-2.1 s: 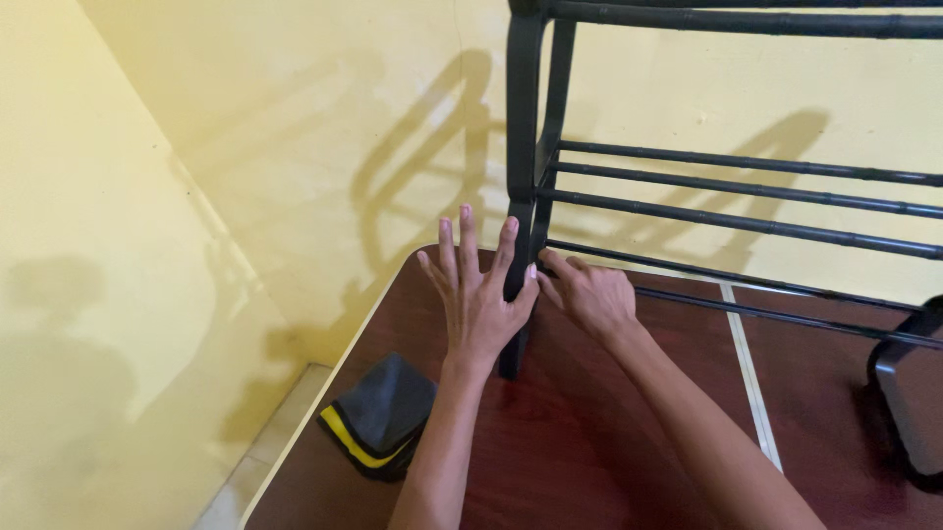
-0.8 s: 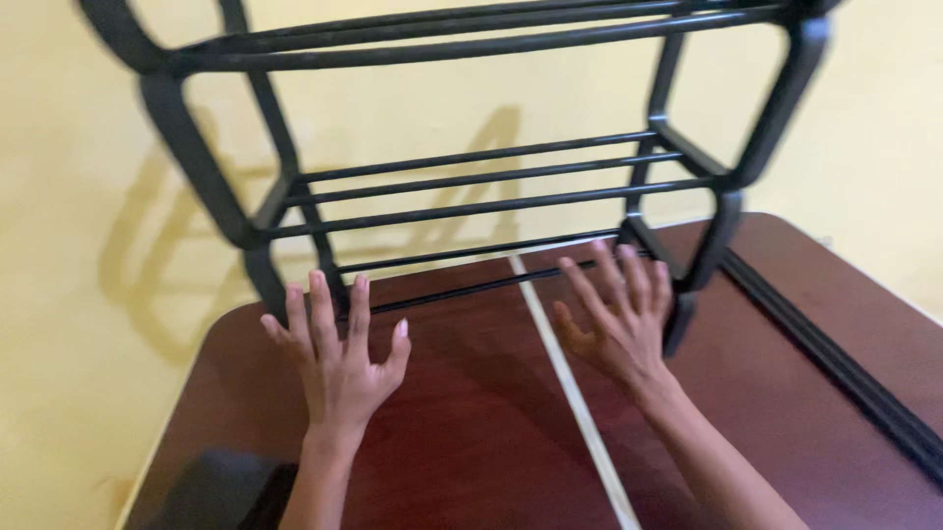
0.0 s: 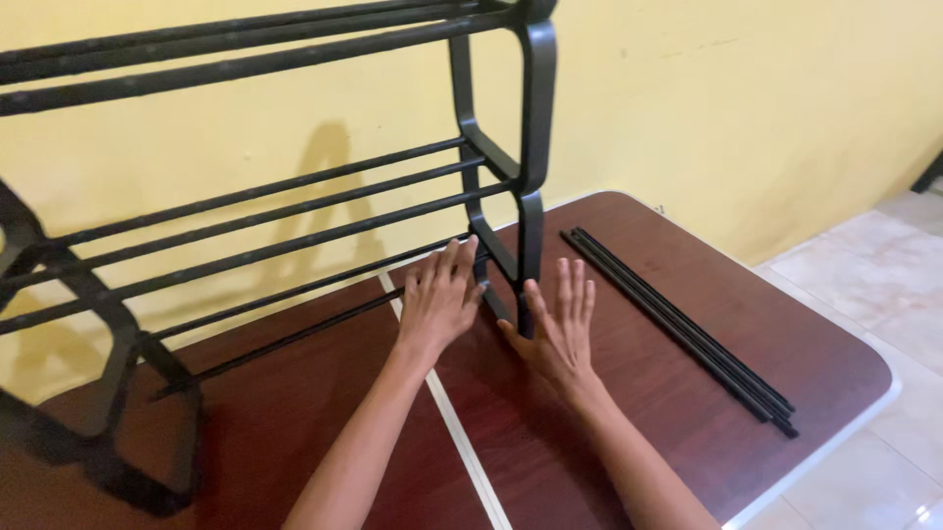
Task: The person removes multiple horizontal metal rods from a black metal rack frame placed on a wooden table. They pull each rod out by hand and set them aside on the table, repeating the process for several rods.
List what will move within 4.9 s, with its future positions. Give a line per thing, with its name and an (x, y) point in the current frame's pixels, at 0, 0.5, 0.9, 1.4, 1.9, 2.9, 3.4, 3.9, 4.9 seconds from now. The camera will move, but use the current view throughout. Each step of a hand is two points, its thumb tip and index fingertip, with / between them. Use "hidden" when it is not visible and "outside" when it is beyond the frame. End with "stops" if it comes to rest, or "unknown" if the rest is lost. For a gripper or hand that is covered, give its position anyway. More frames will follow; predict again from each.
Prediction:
thin black metal rod: (342, 317) (333, 321) (339, 321) (336, 319) (335, 335) (359, 413) (411, 431) (514, 411) (806, 425)
left hand: (481, 287)/(468, 237) (490, 253)/(471, 223) (475, 270)/(475, 234) (476, 266)/(459, 234) (470, 268)/(468, 248) (519, 359)/(499, 279) (599, 389)/(577, 290) (700, 475)/(721, 382) (609, 409)/(611, 337)
right hand: (503, 323)/(534, 277) (528, 317)/(538, 280) (530, 319)/(539, 280) (530, 318)/(542, 278) (533, 319)/(541, 279) (509, 324)/(539, 281) (596, 343)/(629, 286) (727, 474)/(745, 466) outside

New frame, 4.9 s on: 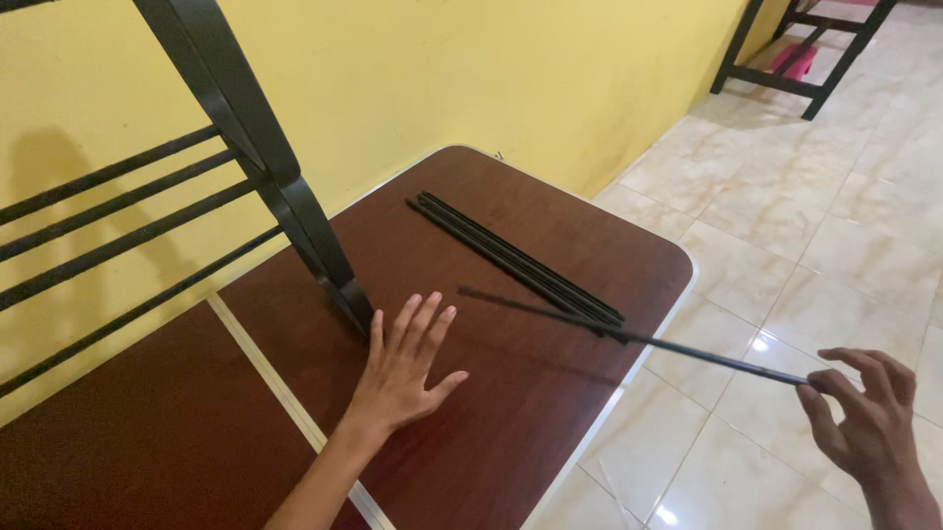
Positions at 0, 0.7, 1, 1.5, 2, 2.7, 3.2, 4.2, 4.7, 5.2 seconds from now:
thin black metal rod: (634, 337) (497, 264) (485, 270) (490, 270) hidden hidden hidden hidden hidden hidden
thin black metal rod: (140, 309) (140, 309) (140, 309) (140, 309) (140, 309) (140, 309) (141, 301) (131, 316) (146, 326) (144, 333)
left hand: (467, 378)/(449, 307) (466, 389)/(452, 330) (463, 390)/(449, 332) (469, 384)/(458, 330) (335, 403)/(286, 351) outside outside outside outside outside
right hand: (794, 384)/(807, 387) (587, 322)/(597, 318) (574, 328)/(589, 319) (578, 328)/(603, 289) (499, 345)/(508, 321) outside outside outside outside outside

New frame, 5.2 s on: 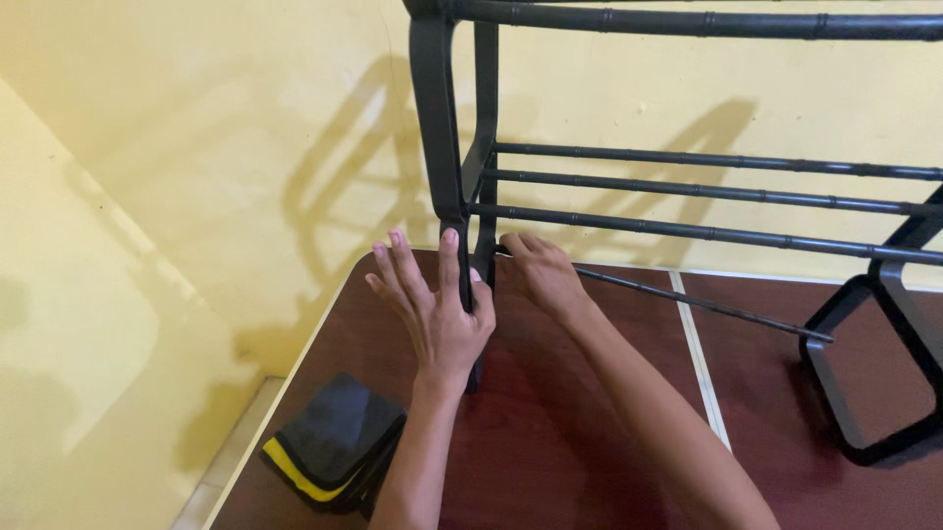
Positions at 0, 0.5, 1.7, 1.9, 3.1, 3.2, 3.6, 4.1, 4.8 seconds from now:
thin black metal rod: (663, 293) (656, 344) (896, 499) outside outside outside outside outside outside
left hand: (472, 274)/(452, 231) (471, 275)/(451, 231) (550, 316)/(530, 260) (605, 355)/(605, 302) (677, 509)/(699, 438) (676, 511)/(698, 437) (679, 511)/(695, 443) (693, 515)/(713, 442) (690, 511)/(710, 441)
right hand: (506, 259)/(507, 242) (500, 263)/(495, 266) (659, 376)/(639, 300) (783, 469)/(752, 389) outside outside outside outside outside

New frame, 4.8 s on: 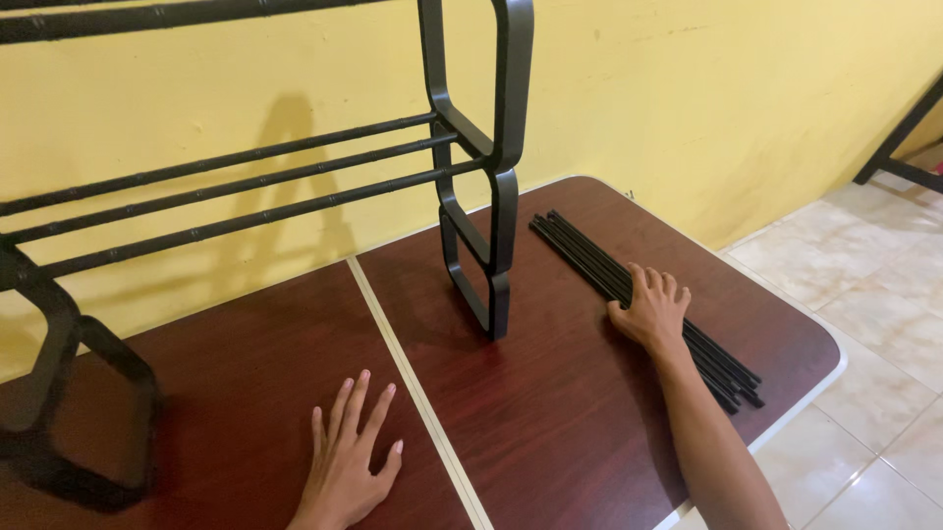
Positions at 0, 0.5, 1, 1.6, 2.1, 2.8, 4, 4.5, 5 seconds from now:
thin black metal rod: (280, 215) (280, 215) (280, 215) (280, 215) (280, 215) (282, 216) (285, 219) (280, 225) (284, 235)
left hand: (399, 449)/(391, 383) (398, 450)/(393, 384) (400, 450)/(394, 382) (345, 418)/(315, 360) (36, 395)/outside (1, 395)/outside (14, 399)/outside (12, 404)/outside (36, 394)/outside
right hand: (613, 304)/(636, 265) (615, 298)/(640, 266) (617, 299)/(641, 266) (594, 286)/(613, 254) (312, 306)/(307, 282) outside outside outside outside

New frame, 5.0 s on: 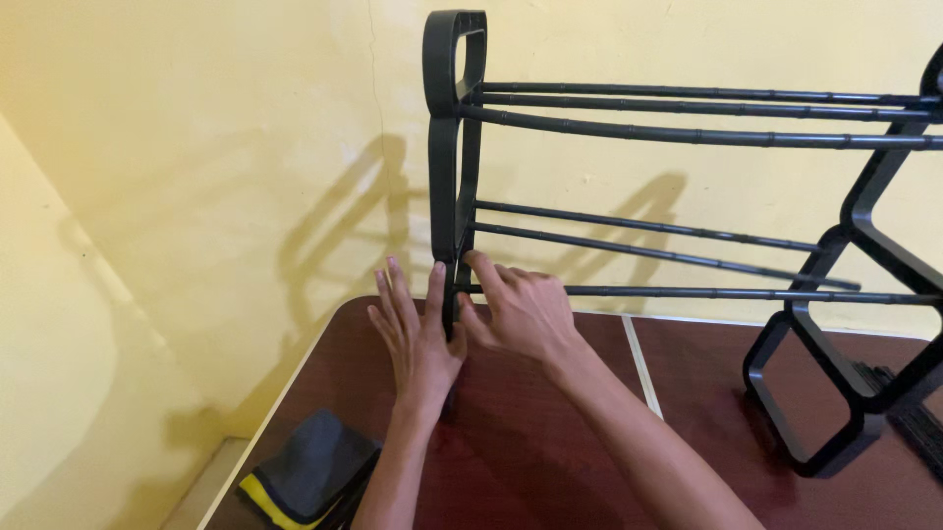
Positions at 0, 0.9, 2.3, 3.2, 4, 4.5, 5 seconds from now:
thin black metal rod: (700, 293) (673, 303) (631, 308) (619, 326) (644, 360) (699, 402) (565, 427)
left hand: (462, 323)/(438, 265) (475, 322)/(429, 266) (889, 319)/(884, 255) (903, 312)/(873, 270) (903, 327)/(876, 254) outside (828, 403)/(821, 321)
right hand: (463, 297)/(472, 257) (587, 334)/(617, 261) (888, 389)/outside (892, 389)/outside (896, 391)/outside (836, 365)/outside (827, 365)/outside

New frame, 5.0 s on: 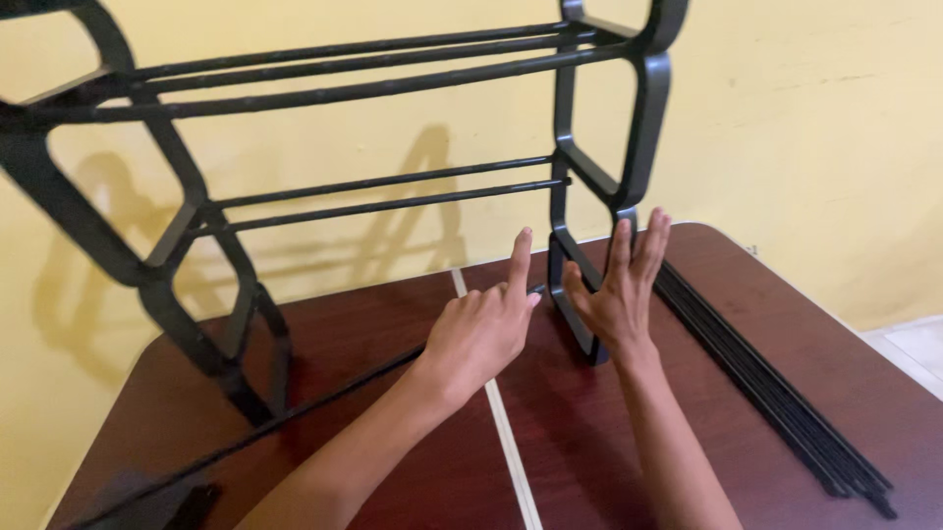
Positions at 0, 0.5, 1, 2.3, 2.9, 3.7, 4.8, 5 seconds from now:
thin black metal rod: (336, 395) (304, 440) (375, 446) (855, 453) (770, 339) (742, 335) hidden hidden
left hand: (537, 296)/(519, 226) (508, 343)/(488, 272) (539, 404)/(535, 323) (594, 426)/(581, 339) (621, 459)/(617, 395) (622, 458)/(615, 408) (497, 383)/(482, 314) (333, 321)/(272, 264)
right hand: (570, 261)/(626, 222) (545, 301)/(565, 272) (583, 386)/(597, 383) outside (880, 443)/(886, 434) (794, 428)/(838, 388) (645, 393)/(670, 333) (533, 368)/(543, 304)

